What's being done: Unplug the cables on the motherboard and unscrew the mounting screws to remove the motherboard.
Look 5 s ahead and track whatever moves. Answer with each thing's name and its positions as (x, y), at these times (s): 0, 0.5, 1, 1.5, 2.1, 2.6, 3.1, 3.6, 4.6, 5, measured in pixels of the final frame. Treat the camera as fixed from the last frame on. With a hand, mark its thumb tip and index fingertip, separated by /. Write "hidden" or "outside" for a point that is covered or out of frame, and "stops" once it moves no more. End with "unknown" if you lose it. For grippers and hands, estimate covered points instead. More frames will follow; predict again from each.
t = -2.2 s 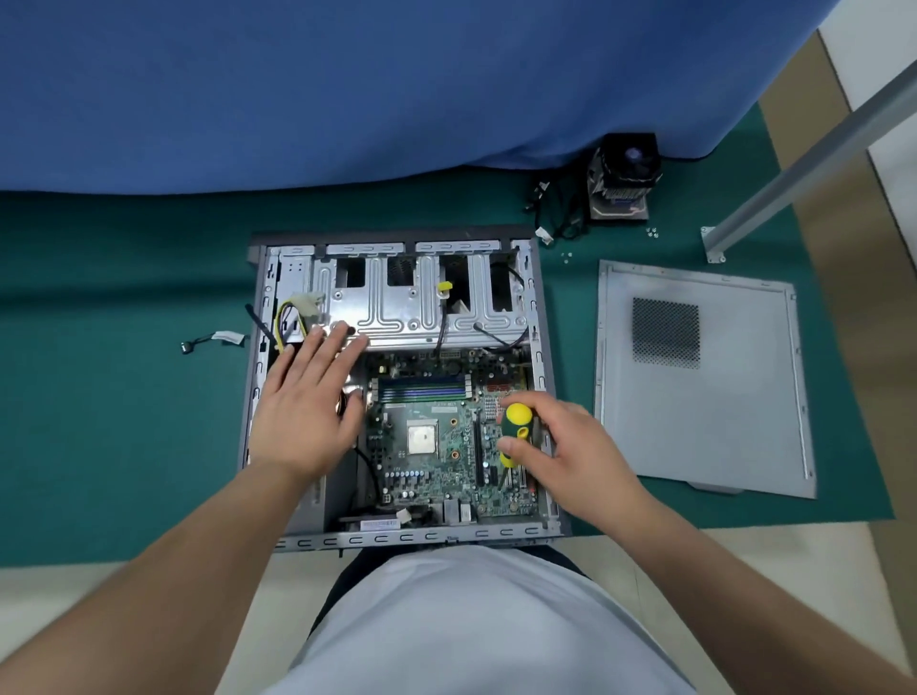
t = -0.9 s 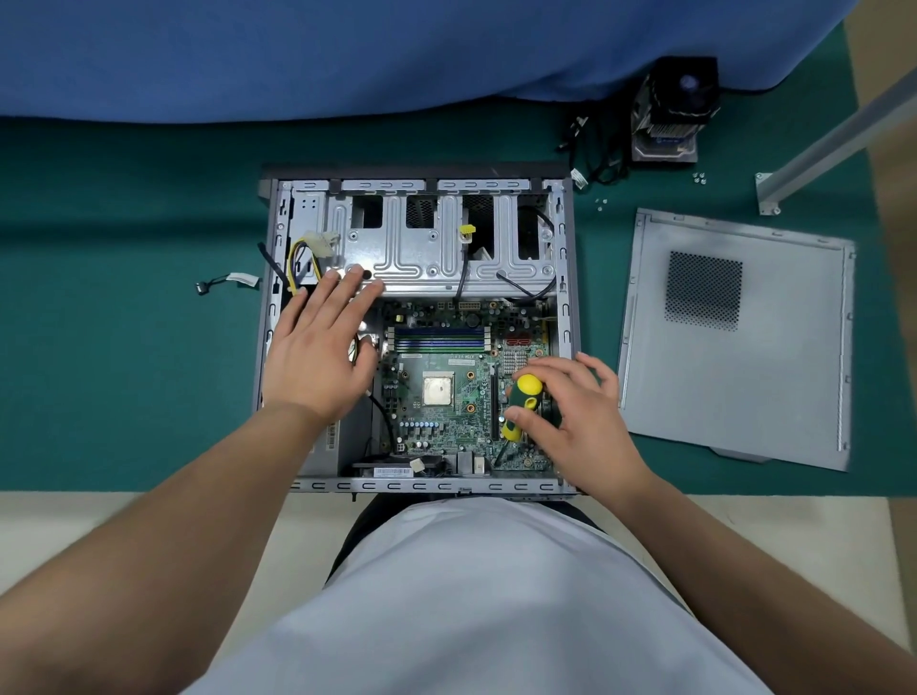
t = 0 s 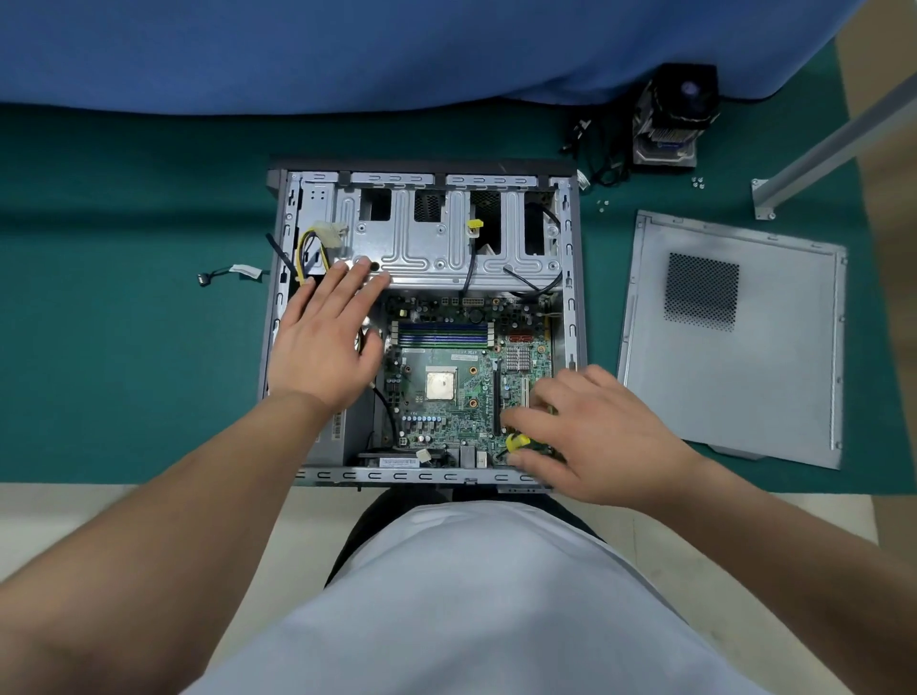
green and yellow screwdriver: (527, 441) (520, 457) (520, 448) (524, 457) (525, 455) (522, 455) (526, 455) (523, 443) (535, 458) (555, 438)
right hand: (519, 444)/(517, 420) (523, 460)/(530, 439) (501, 443)/(525, 430) (517, 462)/(507, 428) (519, 456)/(513, 416) (527, 451)/(511, 414) (524, 441)/(522, 402) (513, 447)/(515, 402) (544, 471)/(533, 453) (558, 448)/(552, 431)

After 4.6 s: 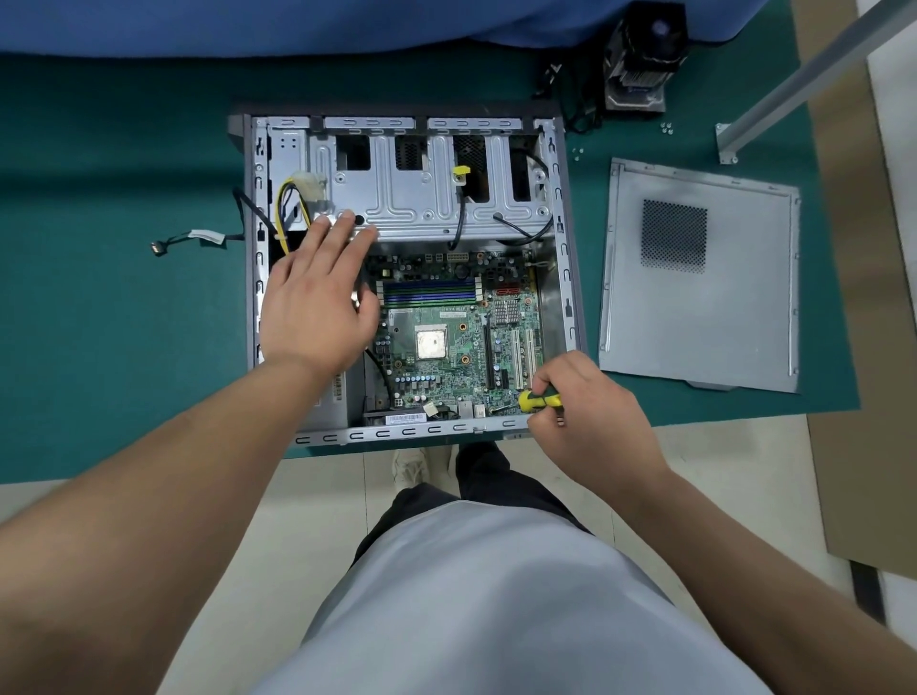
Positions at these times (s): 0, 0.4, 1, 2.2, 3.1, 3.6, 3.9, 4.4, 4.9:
green and yellow screwdriver: (542, 401) (563, 379) (626, 337) (592, 206) (625, 155) (603, 145) (615, 140) (663, 117) (540, 242)
small silver screw: hidden hidden (479, 329) (527, 233) hidden hidden (585, 157) hidden hidden
left hand: (364, 286)/(364, 228) (371, 285)/(366, 231) (475, 326)/(489, 328) (546, 227)/(553, 230) (465, 137)/(461, 90) (461, 141)/(453, 93) (465, 144)/(455, 94) (466, 133)/(460, 110) (484, 310)/(497, 303)
right hand: (551, 413)/(540, 396) (564, 388)/(560, 372) (635, 350)/(637, 323) (548, 222)/(552, 207) (601, 166)/(598, 171) (585, 159)/(592, 164) (594, 158)/(599, 163) (651, 67)/(653, 87) (531, 218)/(557, 194)

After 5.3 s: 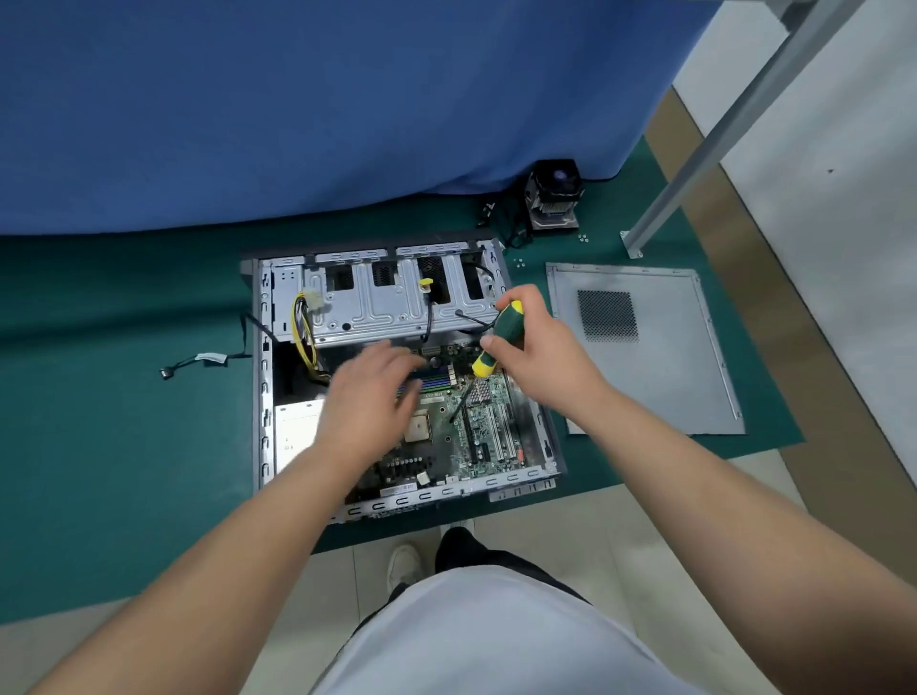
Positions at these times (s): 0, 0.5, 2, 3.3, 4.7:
green and yellow screwdriver: (496, 344) (520, 404) (524, 439) stops
left hand: (414, 380)/(415, 353) (366, 374)/(357, 332) (360, 375)/(356, 333) (359, 376)/(357, 333) (353, 379)/(357, 332)
right hand: (488, 339)/(502, 312) (506, 408)/(509, 377) (512, 451)/(513, 425) (516, 445)/(539, 435) (518, 440)/(522, 432)

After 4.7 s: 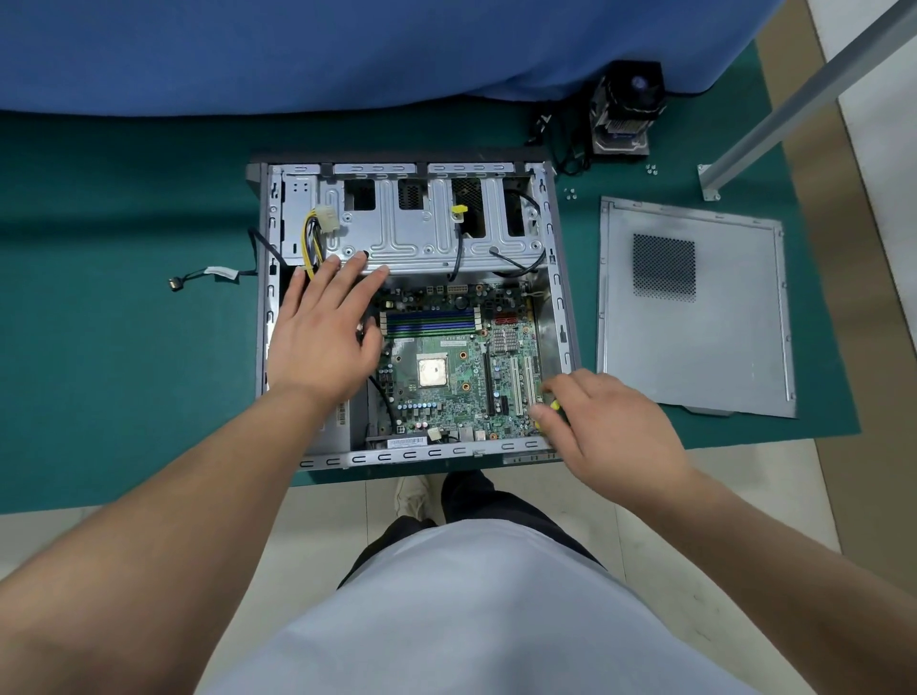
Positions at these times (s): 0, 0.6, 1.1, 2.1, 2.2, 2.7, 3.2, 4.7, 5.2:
green and yellow screwdriver: (553, 410) (541, 418) (544, 413) (538, 422) (544, 420) (539, 418) (548, 425) (591, 317) (596, 273)
small silver screw: hidden hidden hidden hidden hidden hidden hidden (472, 324) (468, 295)
left hand: (367, 318)/(374, 265) (367, 319)/(375, 265) (366, 319)/(375, 266) (367, 322)/(374, 265) (367, 322)/(374, 265) (366, 321)/(373, 265) (366, 322)/(375, 267) (462, 325)/(467, 324) (452, 309)/(458, 305)
right hand: (543, 410)/(549, 399) (543, 402)/(557, 395) (535, 413)/(532, 388) (544, 418)/(535, 391) (551, 426)/(538, 395) (548, 414)/(528, 386) (558, 429)/(521, 397) (599, 318)/(603, 276) (599, 252)/(599, 237)

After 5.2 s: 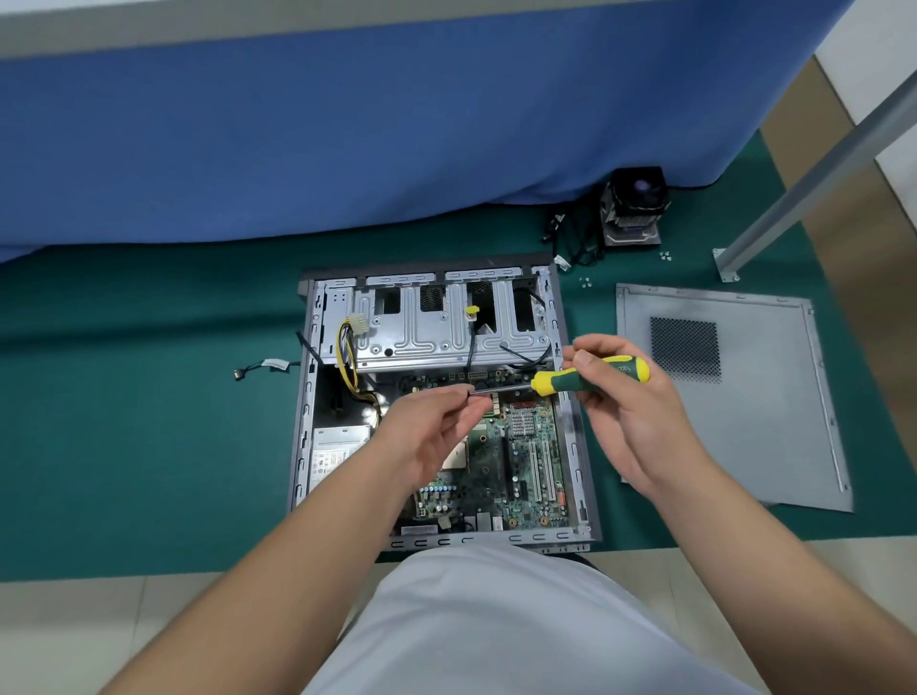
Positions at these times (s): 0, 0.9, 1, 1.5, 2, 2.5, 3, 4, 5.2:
green and yellow screwdriver: (576, 378) (565, 350) (565, 356) (585, 322) (628, 306) (616, 286) (609, 352) (563, 353) (432, 373)
small silver screw: (470, 393) (524, 360) (524, 367) hidden hidden hidden hidden hidden hidden
yellow and black power cable: (345, 364) (345, 364) (345, 364) (345, 364) (345, 364) (345, 364) (345, 364) (298, 335) (298, 330)
left hand: (462, 401)/(469, 396) (520, 365)/(519, 351) (521, 371)/(522, 355) (508, 331)/(521, 318) (470, 316)/(446, 264) (470, 314)/(445, 264) (462, 318)/(452, 270) (366, 380)/(366, 335) (356, 369)/(360, 331)
right hand: (574, 362)/(579, 345) (527, 359)/(527, 356) (527, 366)/(526, 363) (555, 325)/(561, 321) (607, 285)/(609, 280) (595, 280)/(601, 280) (567, 316)/(575, 321) (543, 363)/(550, 335) (423, 371)/(444, 356)

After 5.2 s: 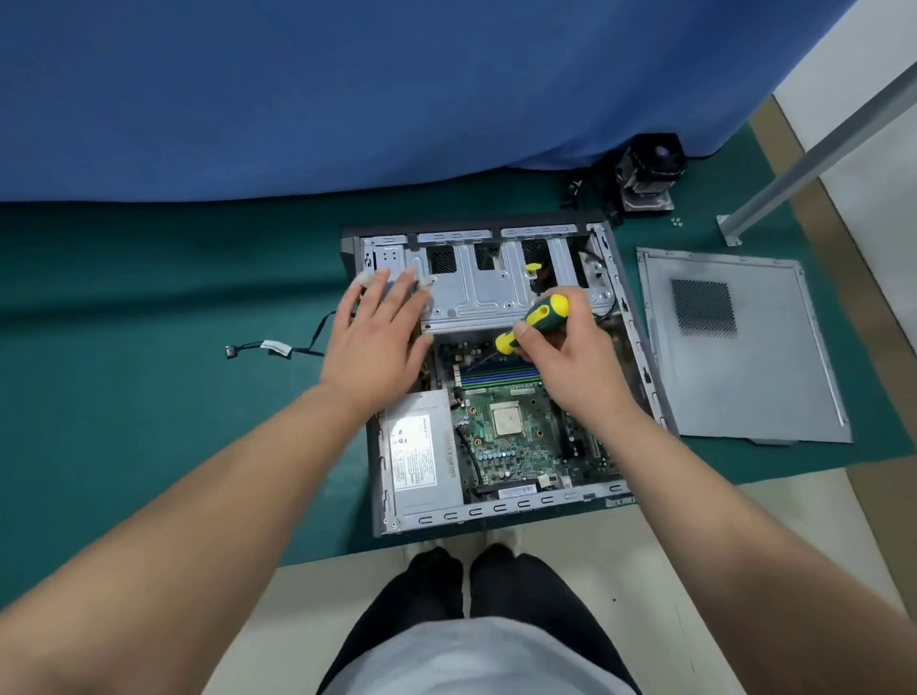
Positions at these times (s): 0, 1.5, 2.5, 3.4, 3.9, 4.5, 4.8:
green and yellow screwdriver: (527, 327) (486, 348) (482, 343) (478, 343) (476, 344) (471, 345) (467, 343)
right hand: (520, 325)/(539, 308) (480, 360)/(491, 337) (475, 336)/(503, 328) (476, 344)/(493, 328) (470, 342)/(494, 330) (468, 338)/(490, 327) (463, 346)/(476, 324)

